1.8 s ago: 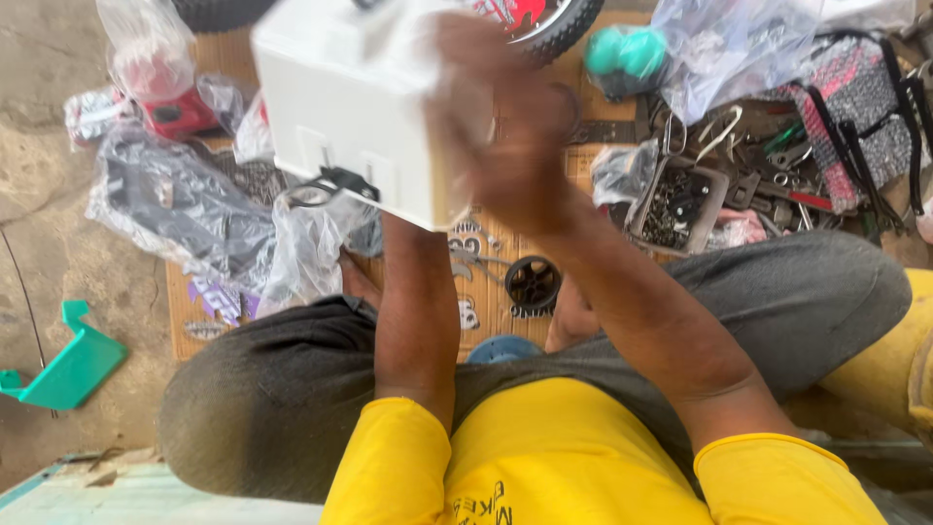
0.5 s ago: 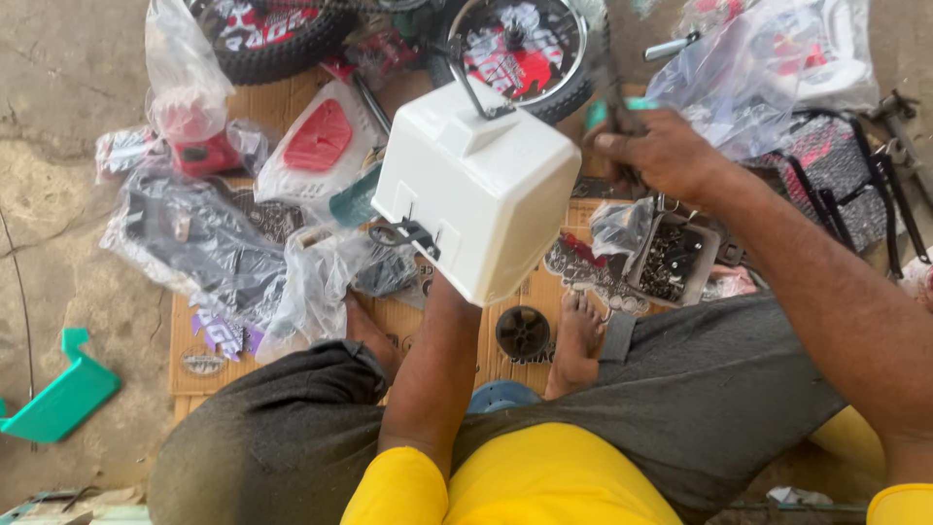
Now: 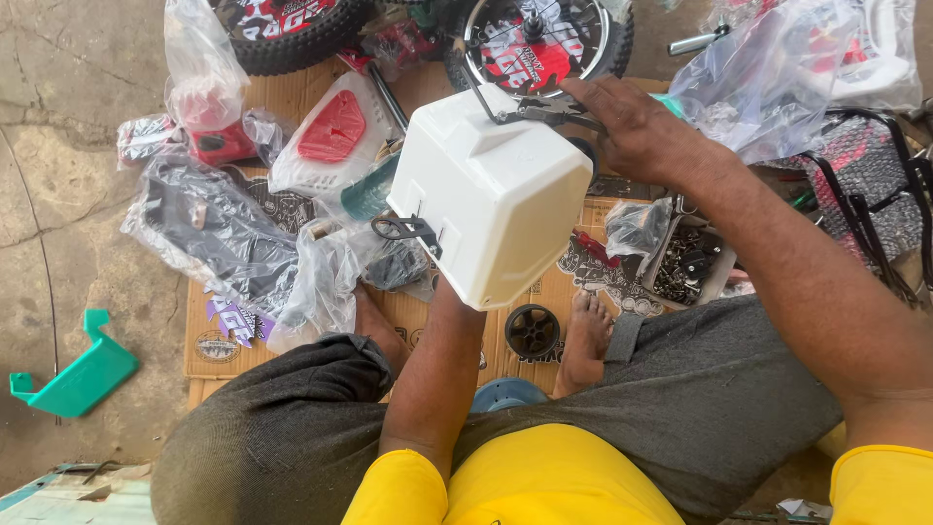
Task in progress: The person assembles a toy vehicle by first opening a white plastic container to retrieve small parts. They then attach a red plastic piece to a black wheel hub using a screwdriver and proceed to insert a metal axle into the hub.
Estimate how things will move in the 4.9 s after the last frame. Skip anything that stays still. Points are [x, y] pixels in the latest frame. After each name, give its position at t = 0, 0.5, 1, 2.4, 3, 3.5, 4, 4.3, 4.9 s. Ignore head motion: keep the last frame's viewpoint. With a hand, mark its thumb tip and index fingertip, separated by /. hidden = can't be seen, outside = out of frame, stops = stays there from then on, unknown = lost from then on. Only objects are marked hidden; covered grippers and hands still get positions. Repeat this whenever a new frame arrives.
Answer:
white plastic basket: [488, 197] [516, 187] [511, 192] [476, 197] [475, 187] [466, 173] [463, 180] [460, 208] [465, 233]
metal pliers: [561, 109] [591, 105] hidden [581, 131] [574, 115] [569, 91] [539, 103] [542, 124] hidden
left hand: [517, 191]/[523, 183] [541, 181]/[548, 174] [561, 207]/[568, 201] [529, 206]/[535, 198] [531, 192]/[539, 183] [535, 180]/[545, 170] [529, 163]/[538, 152] [469, 196]/[477, 184] [489, 207]/[498, 194]
right hand: [589, 133]/[568, 86] [613, 117]/[593, 65] [641, 145]/[628, 84] [639, 175]/[621, 131] [602, 139]/[599, 120] [558, 108]/[555, 92] [601, 144]/[592, 116] [585, 152]/[564, 127] [504, 206]/[503, 177]

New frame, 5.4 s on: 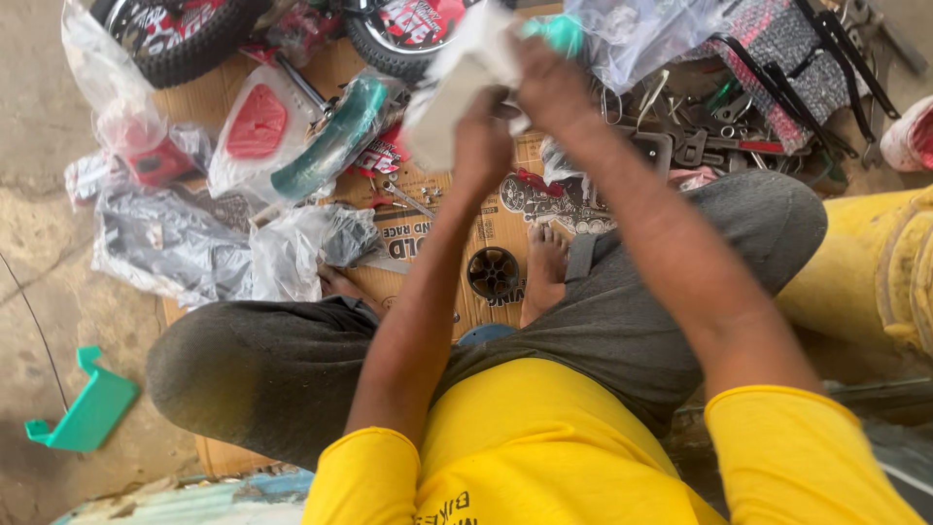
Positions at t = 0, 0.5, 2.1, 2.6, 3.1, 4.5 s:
white plastic basket: [459, 85] [747, 138] stops
black training wheel: [489, 105] [489, 105] [509, 124] [374, 100] [375, 72] [460, 85]
red star-shaped hub cap: hidden hidden hidden [379, 119] [384, 75] [459, 94]
left hand: [495, 111]/[506, 91] [542, 122]/[542, 112] [304, 60]/[310, 92] [333, 45]/[290, 34] [314, 51]/[342, 65] [425, 121]/[420, 118]
right hand: [512, 68]/[504, 21] [610, 69]/[634, 29] [494, 142]/[497, 131] [425, 64]/[402, 68] [413, 111]/[422, 47] [489, 78]/[497, 25]

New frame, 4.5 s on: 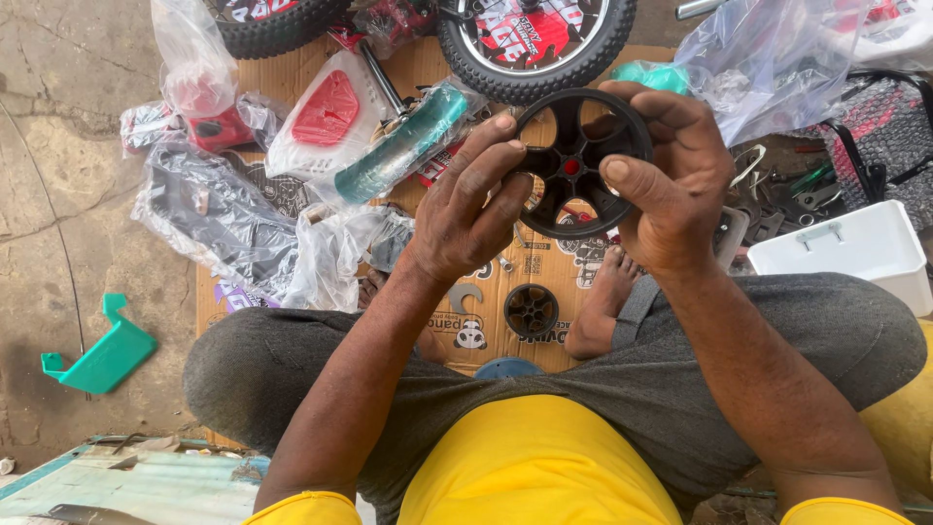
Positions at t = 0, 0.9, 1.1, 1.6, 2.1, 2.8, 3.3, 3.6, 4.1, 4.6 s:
black training wheel: [579, 163] [578, 174] [544, 155] [523, 157] [530, 174] [523, 173] [483, 120] [491, 116] [496, 138] [488, 171]
red-handled screwdriver: [557, 219] [557, 219] [557, 219] [557, 219] [557, 219] [557, 219] [557, 219] [590, 181] [651, 112] [674, 95]
red star-shaped hub cap: [570, 166] [569, 175] [559, 174] [536, 172] [542, 184] [531, 178] [495, 125] [498, 120] [497, 150] [493, 183]
left hand: [521, 176]/[519, 176] [554, 202]/[558, 185] [552, 191]/[527, 162] [504, 147]/[520, 148] [525, 155]/[532, 158] [520, 148]/[510, 151] [476, 119]/[464, 95] [476, 115]/[463, 81] [491, 116]/[487, 99] [500, 150]/[494, 138]
right hand: [613, 166]/[637, 113] [626, 118]/[603, 109] [626, 121]/[592, 115] [531, 203]/[534, 144] [519, 211]/[543, 149] [522, 200]/[537, 159] [570, 211]/[571, 200] [570, 192]/[573, 193] [586, 128]/[603, 116] [594, 143]/[594, 107]

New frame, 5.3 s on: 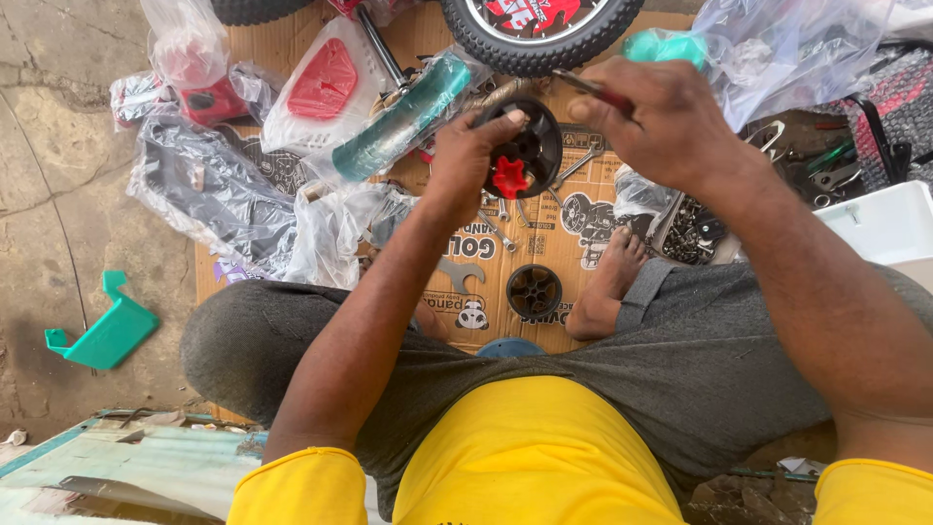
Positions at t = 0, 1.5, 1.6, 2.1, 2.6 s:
black training wheel: [519, 147] [430, 91] [427, 90] [471, 133] [491, 145]
red-handled screwdriver: [615, 99] hidden hidden [520, 221] [520, 221]
right hand: [577, 116]/[591, 108] [525, 170]/[522, 161] [525, 176]/[521, 169] [415, 187]/[417, 174] [518, 152]/[527, 138]

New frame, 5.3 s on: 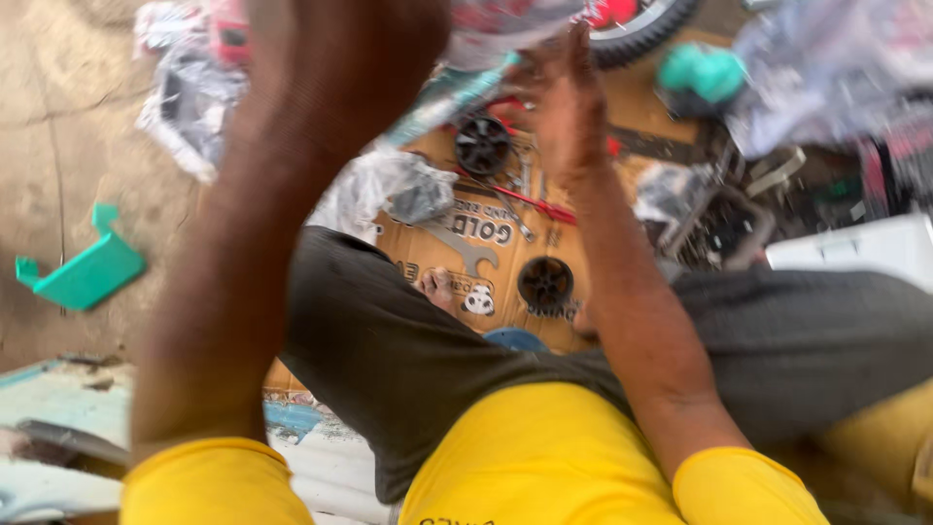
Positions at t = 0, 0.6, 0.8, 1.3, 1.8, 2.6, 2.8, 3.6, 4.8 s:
black training wheel: [545, 283] [545, 283] [545, 283] [545, 283] [545, 283] [513, 174] [525, 150] [561, 113] [568, 108]
small clear bag of parts: hidden [572, 141] [590, 149] [601, 143] [585, 161] [572, 159] stops
right hand: [590, 46]/[547, 21] [596, 129]/[558, 112] [638, 112]/[594, 98] [629, 120]/[614, 109] [606, 155]/[616, 151] [538, 171]/[545, 158] [551, 138]/[558, 123] [577, 138]/[593, 69] [611, 103]/[577, 80]

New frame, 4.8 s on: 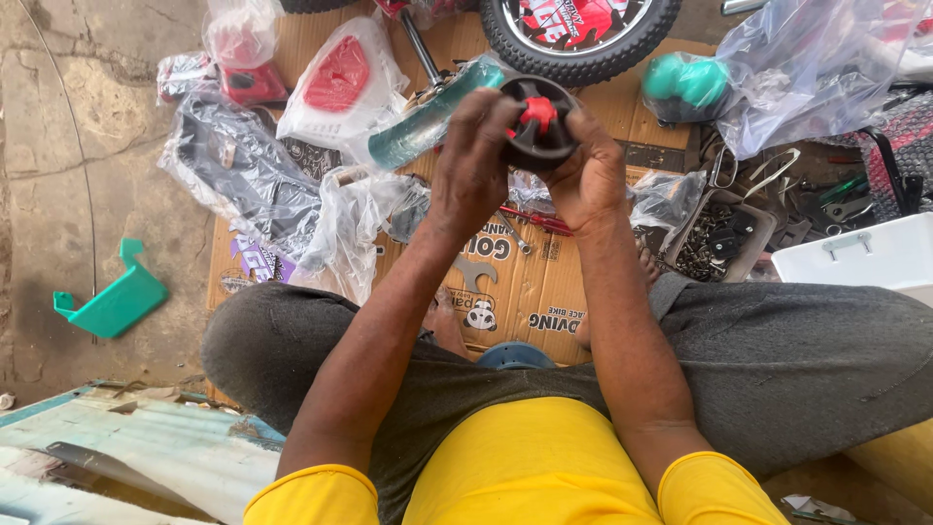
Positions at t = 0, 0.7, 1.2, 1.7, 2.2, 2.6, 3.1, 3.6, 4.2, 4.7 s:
black training wheel: [536, 124] [484, 108] [456, 94] [454, 65] [454, 50] [476, 29] [493, 34] [503, 78] [510, 69] [511, 71]
red-handled screwdriver: [536, 219] [536, 219] [540, 222] [596, 154] [540, 112] [532, 100] [549, 108] [571, 132] [565, 136] [561, 121]
left hand: [499, 134]/[500, 102] [476, 110]/[481, 98] [431, 79]/[439, 77] [446, 58]/[439, 40] [443, 46]/[439, 37] [476, 42]/[445, 1] [487, 42]/[471, 15] [469, 70]/[471, 55] [487, 58]/[484, 50] [476, 56]/[481, 52]
right hand: [587, 116]/[555, 97] [538, 185]/[536, 188] [525, 223]/[530, 208] [577, 81]/[564, 58] [546, 142]/[538, 107] [545, 134]/[540, 107] [553, 141]/[544, 122] [564, 155]/[555, 135] [560, 163]/[559, 135] [551, 148]/[549, 124]

